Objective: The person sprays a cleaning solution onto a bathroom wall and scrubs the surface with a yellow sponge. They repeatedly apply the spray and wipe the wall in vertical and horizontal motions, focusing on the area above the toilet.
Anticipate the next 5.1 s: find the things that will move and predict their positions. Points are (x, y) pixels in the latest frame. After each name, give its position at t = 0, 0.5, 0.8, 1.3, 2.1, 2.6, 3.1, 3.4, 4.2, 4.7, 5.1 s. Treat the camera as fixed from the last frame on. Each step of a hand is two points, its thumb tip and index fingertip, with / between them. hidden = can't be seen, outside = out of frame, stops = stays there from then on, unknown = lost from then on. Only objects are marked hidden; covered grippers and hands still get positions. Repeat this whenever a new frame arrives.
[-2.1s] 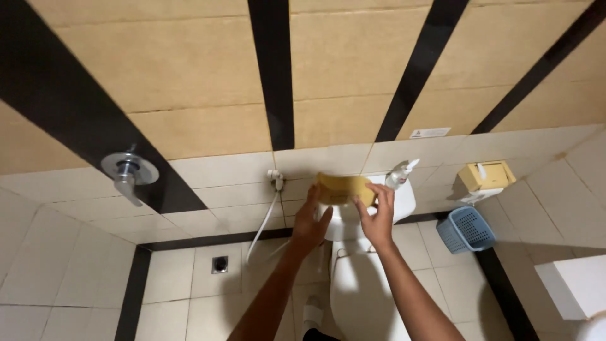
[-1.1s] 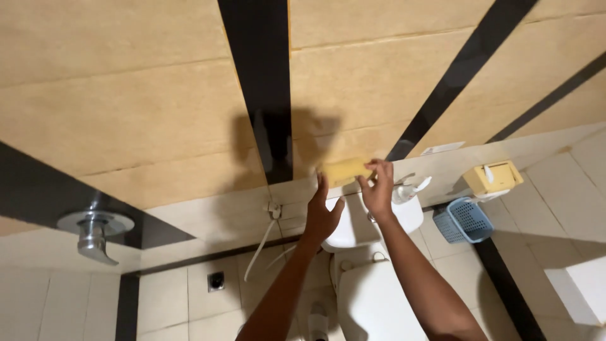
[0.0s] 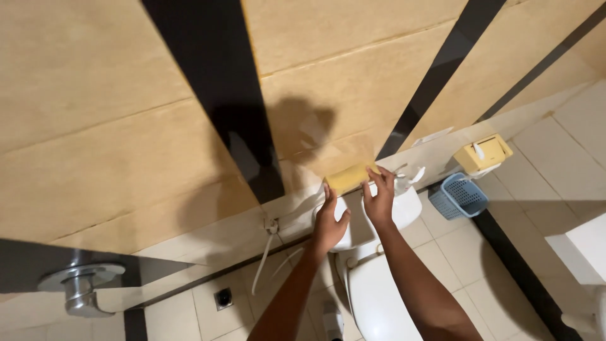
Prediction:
yellow sponge: (349, 177) (350, 192) (351, 192) (327, 192) (223, 200) (198, 104) outside (226, 39) outside outside outside
left hand: (348, 210)/(331, 185) (349, 217)/(333, 197) (348, 216)/(332, 198) (326, 218)/(307, 195) (210, 242)/(185, 206) (190, 180)/(99, 110) (165, 99)/outside (212, 122)/(148, 44) outside outside (139, 19)/outside
right hand: (364, 182)/(367, 167) (363, 196)/(365, 183) (365, 194)/(368, 182) (341, 197)/(345, 184) (247, 198)/(251, 182) (248, 92)/(261, 57) (260, 7)/outside (256, 80)/outside outside outside outside

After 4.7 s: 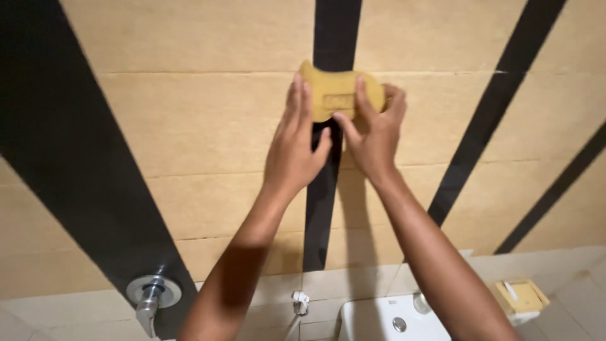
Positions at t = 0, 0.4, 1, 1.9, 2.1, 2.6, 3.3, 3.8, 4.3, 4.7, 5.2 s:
yellow sponge: (342, 94) (297, 120) (277, 108) (118, 104) (118, 125) (139, 174) (150, 160) (196, 225) (190, 130) (188, 130) (198, 184)
left hand: (325, 129)/(301, 82) (276, 152)/(255, 109) (184, 132)/(161, 94) (81, 122)/(42, 79) (70, 118)/(53, 81) (64, 117)/(42, 77) (141, 173)/(111, 135) (187, 246)/(161, 220) (186, 153)/(135, 114) (180, 153)/(146, 116) (186, 211)/(167, 179)
right hand: (336, 115)/(358, 74) (299, 141)/(304, 107) (288, 128)/(281, 94) (140, 120)/(116, 96) (140, 140)/(117, 120) (160, 183)/(136, 169) (173, 175)/(154, 155) (207, 235)/(208, 206) (211, 140)/(215, 117) (207, 143)/(202, 119) (217, 198)/(209, 177)

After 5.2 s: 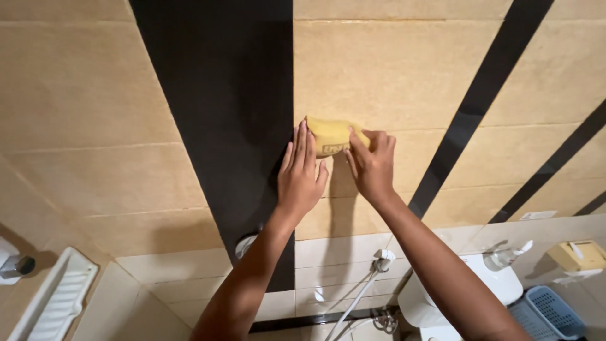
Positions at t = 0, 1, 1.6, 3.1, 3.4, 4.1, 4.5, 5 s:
yellow sponge: (336, 136) (334, 158) (322, 213) (296, 210) (299, 225) (377, 92) (375, 141) (366, 210)
left hand: (322, 162)/(310, 130) (322, 184)/(308, 153) (318, 237)/(299, 216) (291, 236)/(275, 213) (294, 248)/(281, 228) (368, 126)/(349, 82) (371, 168)/(344, 133) (362, 232)/(342, 211)
right hand: (349, 151)/(349, 129) (344, 173)/(347, 150) (334, 224)/(334, 206) (310, 221)/(307, 203) (312, 233)/(313, 215) (389, 103)/(405, 76) (388, 155)/(396, 134) (382, 217)/(382, 202)

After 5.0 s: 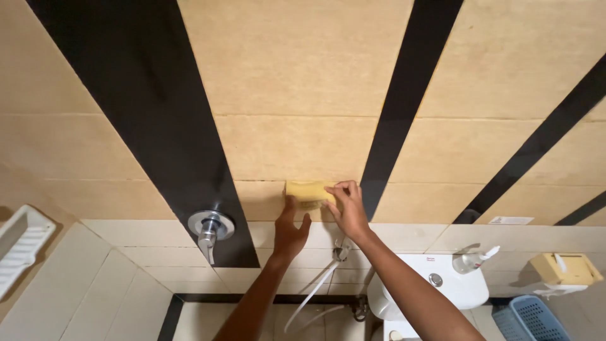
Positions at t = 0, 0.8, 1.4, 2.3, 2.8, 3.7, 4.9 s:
yellow sponge: (312, 194) (387, 85) (365, 203) (454, 108) (405, 199) (495, 94) (433, 123)
left hand: (308, 216)/(291, 194) (378, 119)/(351, 71) (354, 224)/(345, 203) (448, 144)/(429, 100) (394, 224)/(385, 204) (479, 119)/(477, 67) (421, 152)/(408, 110)
right hand: (325, 202)/(326, 187) (403, 96)/(417, 70) (377, 213)/(379, 200) (467, 122)/(484, 102) (419, 209)/(423, 197) (506, 104)/(524, 80) (445, 131)/(457, 109)

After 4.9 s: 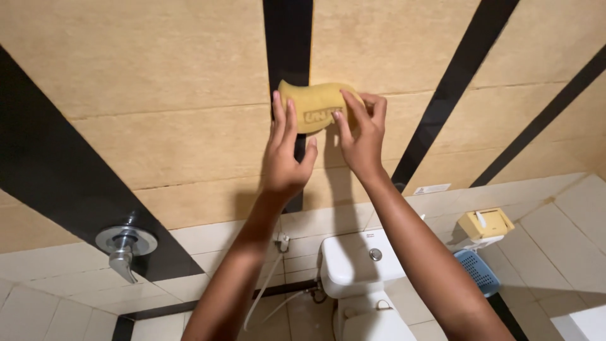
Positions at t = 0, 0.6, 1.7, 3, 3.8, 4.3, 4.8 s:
yellow sponge: (319, 107) (296, 193) (235, 142) (190, 185) (135, 161) (147, 216) (93, 168)
left hand: (311, 139)/(288, 97) (292, 220)/(276, 192) (227, 174)/(201, 139) (183, 217)/(161, 188) (126, 196)/(91, 162) (141, 244)/(123, 219) (87, 201)/(44, 169)
right hand: (336, 114)/(341, 91) (312, 202)/(309, 187) (257, 153)/(258, 134) (210, 193)/(207, 176) (161, 169)/(157, 149) (163, 223)/(161, 208) (121, 175)/(115, 155)

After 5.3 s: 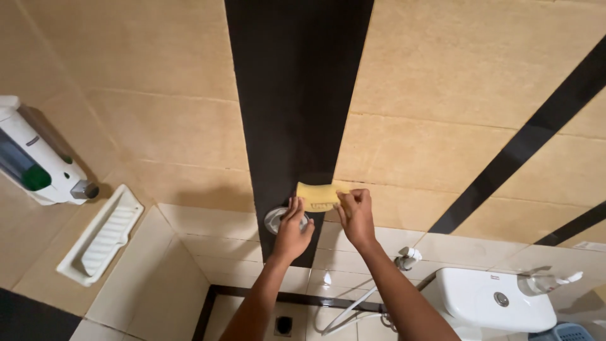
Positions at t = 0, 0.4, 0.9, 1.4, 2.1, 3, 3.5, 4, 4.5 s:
yellow sponge: (321, 197) (335, 142) (337, 203) (418, 152) (456, 176) (587, 128) (506, 194) (493, 221) outside
left hand: (310, 220)/(301, 198) (323, 173)/(304, 135) (329, 225)/(317, 200) (406, 180)/(394, 139) (439, 199)/(436, 170) (571, 163)/(563, 113) (485, 225)/(480, 195) (479, 246)/(474, 218) outside
right hand: (338, 204)/(339, 193) (352, 152)/(359, 133) (354, 209)/(361, 200) (434, 159)/(443, 142) (470, 189)/(477, 172) (586, 140)/outside (513, 208)/(524, 195) (502, 230)/(514, 218) outside

